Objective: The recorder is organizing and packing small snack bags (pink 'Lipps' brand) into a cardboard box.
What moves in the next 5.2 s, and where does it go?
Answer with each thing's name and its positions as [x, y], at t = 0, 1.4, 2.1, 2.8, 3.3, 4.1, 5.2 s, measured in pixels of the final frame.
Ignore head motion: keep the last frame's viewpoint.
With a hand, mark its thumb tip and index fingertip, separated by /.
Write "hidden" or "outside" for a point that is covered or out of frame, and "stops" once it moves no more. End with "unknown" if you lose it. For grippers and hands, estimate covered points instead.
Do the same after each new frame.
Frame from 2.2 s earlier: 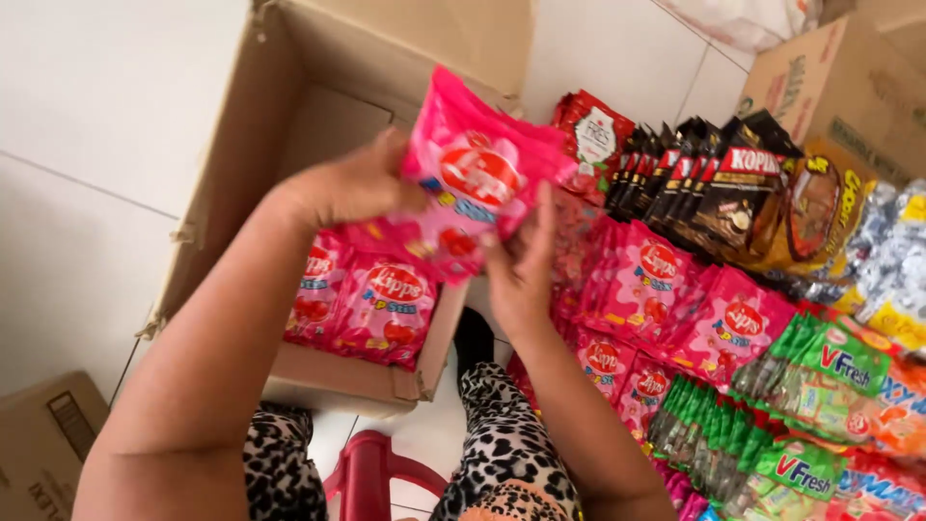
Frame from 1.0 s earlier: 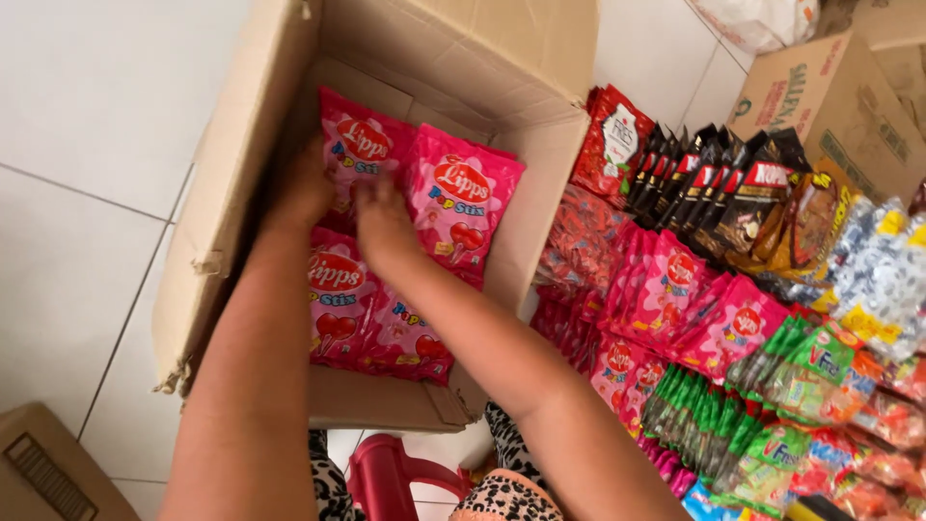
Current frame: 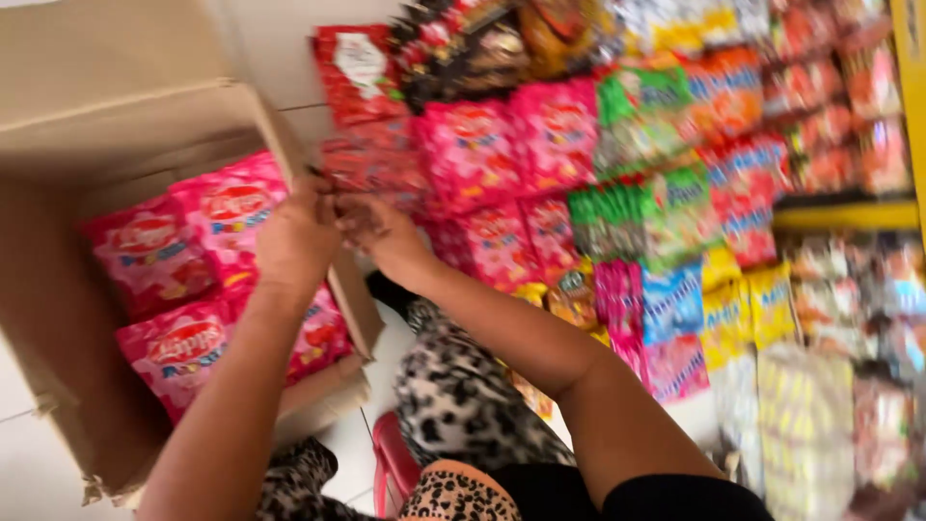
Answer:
bunch of pink Lipps bags: [498, 245] [489, 252] [538, 228] [516, 225] [513, 228] [588, 238] [153, 219]
left hand: [324, 200]/[319, 188] [490, 245]/[479, 249] [550, 238]/[546, 228] [527, 228]/[525, 220] [522, 214]/[502, 203] [599, 256]/[586, 218] [117, 242]/[118, 227]
right hand: [350, 226]/[342, 206] [518, 277]/[518, 275] [568, 293]/[565, 278] [547, 281]/[550, 279] [591, 307]/[601, 279] [639, 266]/[655, 243] [195, 289]/[178, 225]

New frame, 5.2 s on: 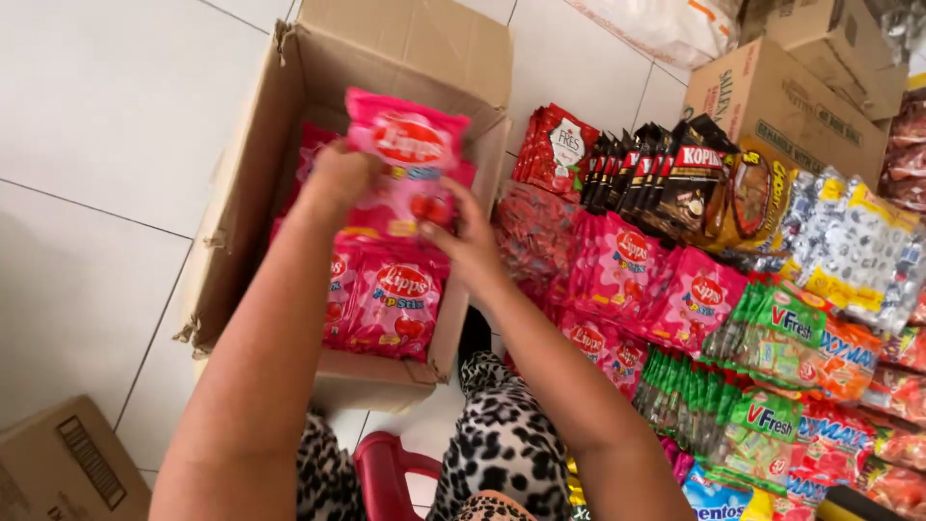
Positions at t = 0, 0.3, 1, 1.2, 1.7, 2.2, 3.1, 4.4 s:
bunch of pink Lipps bags: [405, 164] [335, 151] [331, 176] stops
bunch of pink Lipps bags: [583, 344] [583, 344] [583, 344] [583, 344] [583, 344] [583, 344] [576, 354] [680, 376]
left hand: [380, 163]/[385, 155] [306, 158]/[305, 136] [324, 192]/[297, 169] [322, 191]/[285, 165] [421, 149]/[414, 148] [661, 282]/[655, 286] [619, 339]/[616, 344] [687, 374]/[683, 361]
right hand: [421, 227]/[439, 179] [351, 203]/[361, 163] [364, 214]/[346, 199] [364, 220]/[348, 208] [428, 204]/[427, 171] [609, 312]/[613, 297] [565, 379]/[585, 390] [648, 410]/[636, 392]

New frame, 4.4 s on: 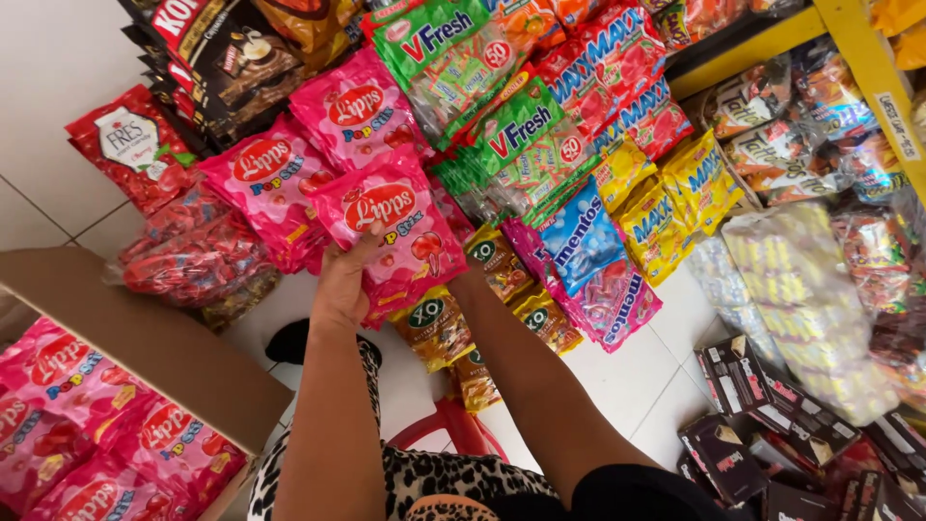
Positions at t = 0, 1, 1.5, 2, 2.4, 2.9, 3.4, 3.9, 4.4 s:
bunch of pink Lipps bags: [388, 229] [383, 218] [352, 218] [278, 234] [22, 327] outside outside outside outside
left hand: [380, 230]/[376, 214] [290, 222]/[330, 197] [328, 227]/[320, 199] [254, 243]/[255, 218] outside outside outside [30, 434]/outside [36, 429]/outside
right hand: [457, 230]/[440, 224] [447, 257]/[432, 221] [400, 269]/[412, 224] [377, 270]/[382, 204] [188, 327]/[166, 258] [9, 435]/outside [76, 446]/[21, 445] [112, 444]/[56, 440] [122, 391]/[62, 402]

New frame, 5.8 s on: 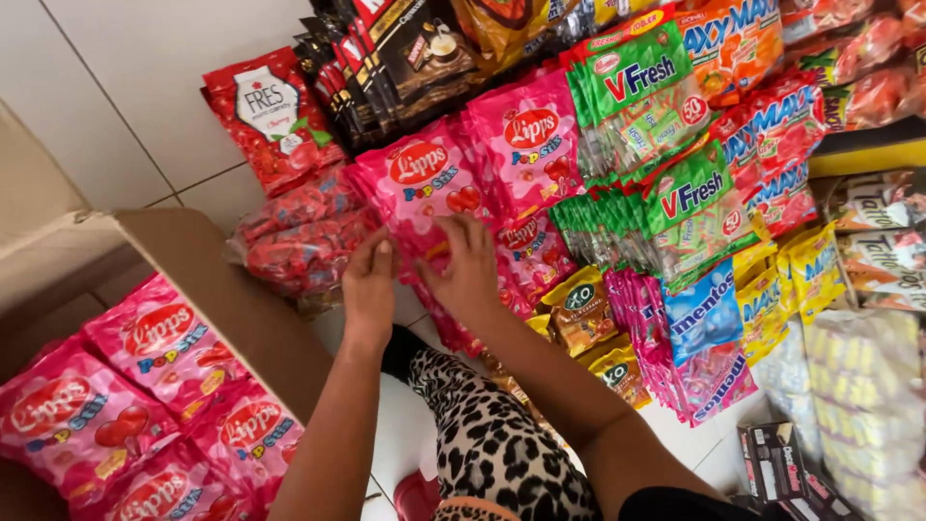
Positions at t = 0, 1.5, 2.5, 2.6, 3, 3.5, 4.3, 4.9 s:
bunch of pink Lipps bags: [424, 185] [310, 252] [288, 278] [274, 283] [161, 334] [11, 340] [81, 283] [101, 291]
left hand: [386, 246]/[392, 233] [289, 263]/[295, 244] [305, 303]/[296, 272] [295, 316]/[278, 282] [98, 400]/[56, 330] outside [93, 309]/[42, 304] [304, 286]/[298, 281]
right hand: [421, 257]/[439, 221] [432, 268]/[419, 238] [359, 338]/[335, 307] [354, 292]/[360, 233] [291, 326]/[273, 275] [80, 312]/[28, 317] [129, 285]/[133, 279] [286, 266]/[260, 250]

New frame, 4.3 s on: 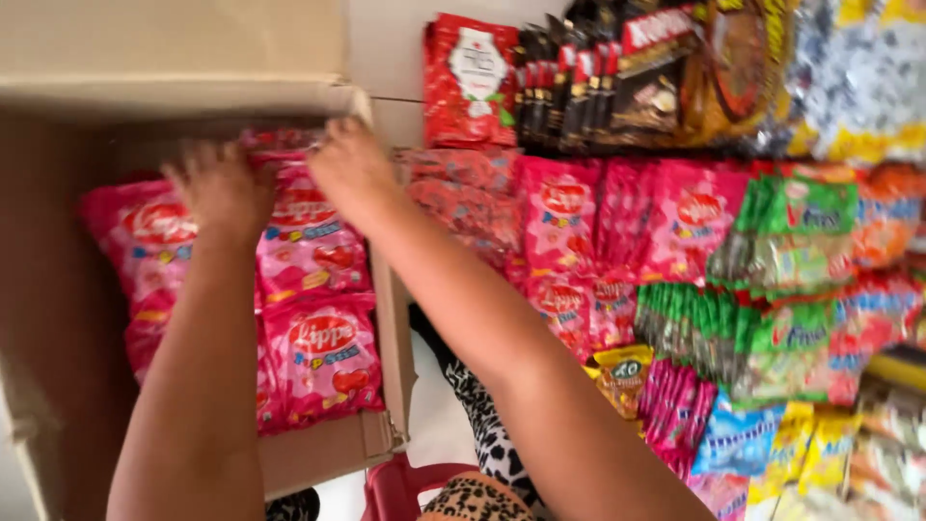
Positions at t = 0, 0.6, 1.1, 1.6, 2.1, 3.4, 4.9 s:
bunch of pink Lipps bags: [282, 145] [300, 157] stops
bunch of pink Lipps bags: [560, 214] [560, 214] [569, 238] [568, 237] [496, 228] [496, 235] [163, 137]
left hand: [268, 169]/[234, 142] [486, 253]/[486, 246] [532, 266]/[529, 250] [550, 233]/[559, 240] [506, 229]/[509, 219] [502, 245]/[501, 222] [152, 196]/[90, 187]
right hand: [325, 169]/[325, 165] [471, 228]/[470, 204] [543, 314]/[575, 267] [566, 299]/[593, 269] [542, 299]/[579, 261] [527, 316]/[540, 279] [211, 157]/[201, 104]

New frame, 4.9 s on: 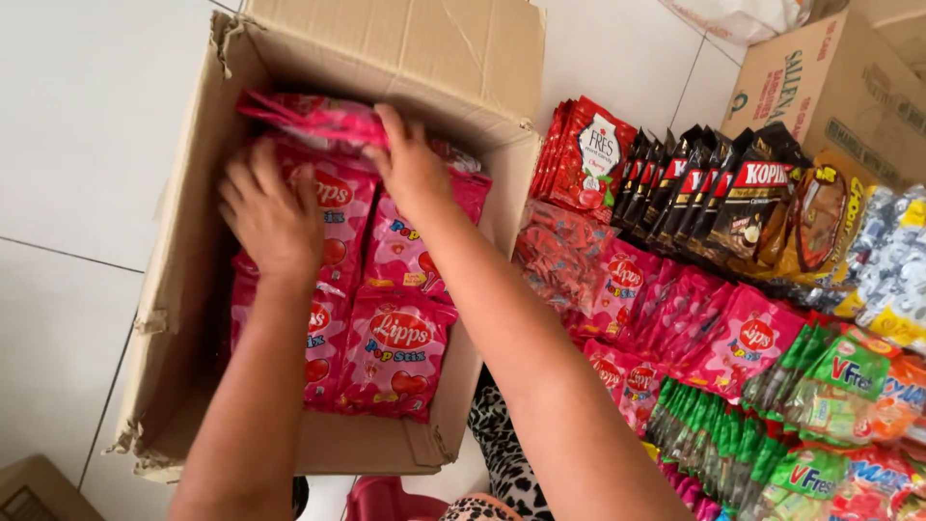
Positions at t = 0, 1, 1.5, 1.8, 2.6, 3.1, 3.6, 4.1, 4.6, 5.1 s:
bunch of pink Lipps bags: [315, 120] [327, 137] stops
bunch of pink Lipps bags: [603, 375] [603, 375] [603, 375] [603, 375] [603, 375] [571, 400] [558, 387] [579, 414] [601, 436] outside
left hand: [308, 167]/[258, 141] [335, 178]/[319, 135] [338, 183]/[312, 142] [380, 356]/[381, 316] [599, 480]/[599, 470] [570, 428]/[565, 414] [565, 426]/[558, 402] [584, 439]/[563, 400] [587, 436]/[559, 398] outside/[674, 508]
right hand: [365, 152]/[377, 107] [421, 227]/[398, 187] [440, 278]/[428, 252] [427, 276]/[417, 264] [545, 439]/[542, 421] [557, 414]/[577, 405] [543, 412]/[556, 409] [562, 428]/[573, 431] [607, 464]/[613, 468] outside

